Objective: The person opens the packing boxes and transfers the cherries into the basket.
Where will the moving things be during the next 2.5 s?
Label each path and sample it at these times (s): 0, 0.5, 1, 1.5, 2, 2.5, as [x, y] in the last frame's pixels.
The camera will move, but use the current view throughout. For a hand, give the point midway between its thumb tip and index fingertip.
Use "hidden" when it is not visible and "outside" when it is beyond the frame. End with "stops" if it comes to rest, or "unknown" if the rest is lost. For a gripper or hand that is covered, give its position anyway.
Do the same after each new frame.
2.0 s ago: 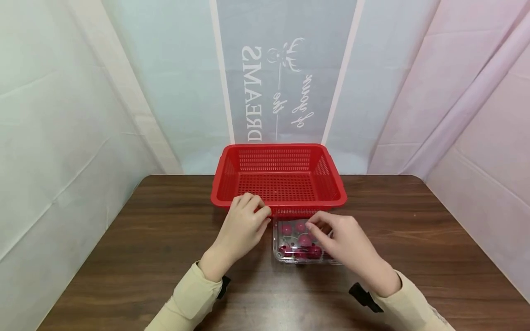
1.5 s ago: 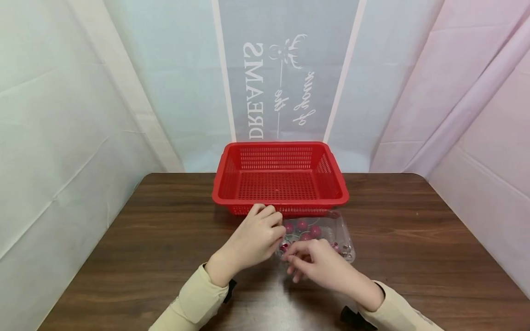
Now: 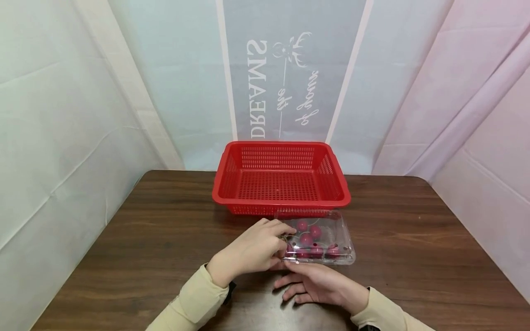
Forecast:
left hand: [286, 263] [284, 263] [285, 261] [287, 260] [290, 252] [285, 257]

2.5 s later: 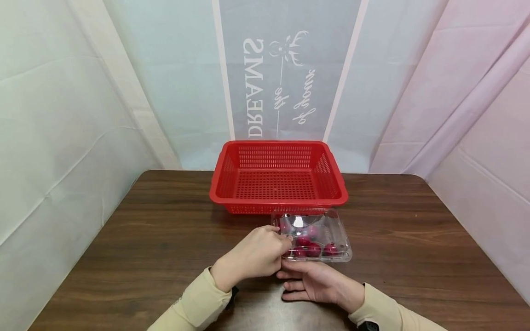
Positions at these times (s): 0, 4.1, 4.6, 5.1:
left hand: [283, 255] [357, 257] [358, 257] [357, 263]

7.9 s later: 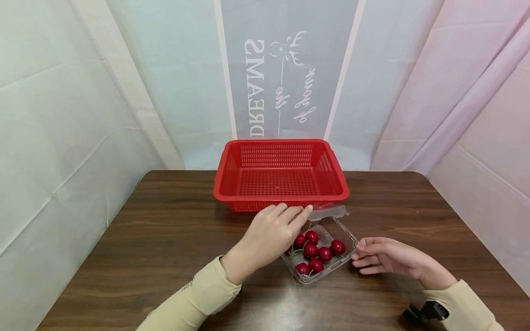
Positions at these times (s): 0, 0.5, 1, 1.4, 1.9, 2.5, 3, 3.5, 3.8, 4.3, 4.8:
clear plastic clamshell box: [317, 242] [316, 245] [313, 247] [310, 247] [306, 248] [297, 249] [292, 251] [288, 252] [286, 252] [286, 252] [283, 249]
left hand: [310, 215] [308, 214] [298, 214] [286, 215] [270, 217] [251, 226] [238, 237] [229, 243] [227, 244] [225, 246] [224, 242]
right hand: [367, 254] [368, 250] [369, 247] [366, 242] [361, 237] [357, 234] [351, 232] [346, 230] [343, 228] [339, 227] [335, 224]

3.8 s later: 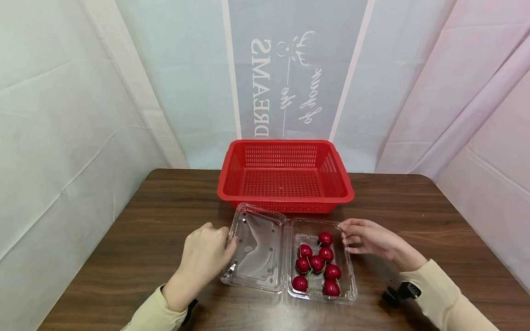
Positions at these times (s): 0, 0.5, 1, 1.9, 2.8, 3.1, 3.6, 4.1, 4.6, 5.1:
left hand: [230, 244] [228, 246] [227, 242] [232, 242] [237, 246] [238, 244] [270, 230] [291, 234] stops
right hand: [347, 231] [343, 229] [339, 227] [339, 220] [339, 220] [340, 220] [351, 216] [347, 220] [333, 228] [318, 235]

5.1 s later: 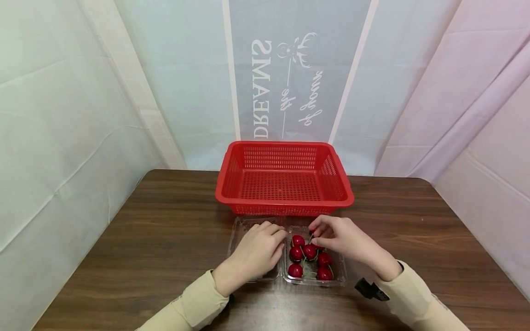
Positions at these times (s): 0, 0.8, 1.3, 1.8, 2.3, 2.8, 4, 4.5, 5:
dark red cherry: [310, 251] [308, 250] [306, 249] [305, 249] [304, 249] [310, 239] [312, 198] [306, 186] [293, 177]
right hand: [317, 239] [312, 249] [310, 253] [309, 254] [309, 253] [315, 243] [317, 200] [309, 187] [296, 179]

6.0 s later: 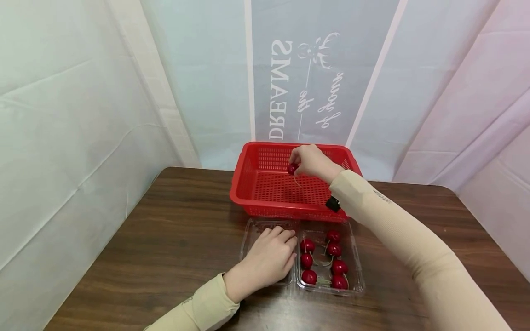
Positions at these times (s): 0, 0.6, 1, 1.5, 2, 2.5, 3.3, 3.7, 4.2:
dark red cherry: [292, 168] [281, 167] [276, 169] [271, 174] [265, 179] [263, 184] [263, 190] stops
right hand: [296, 170] [286, 168] [280, 169] [275, 174] [269, 179] [266, 183] [267, 189] stops

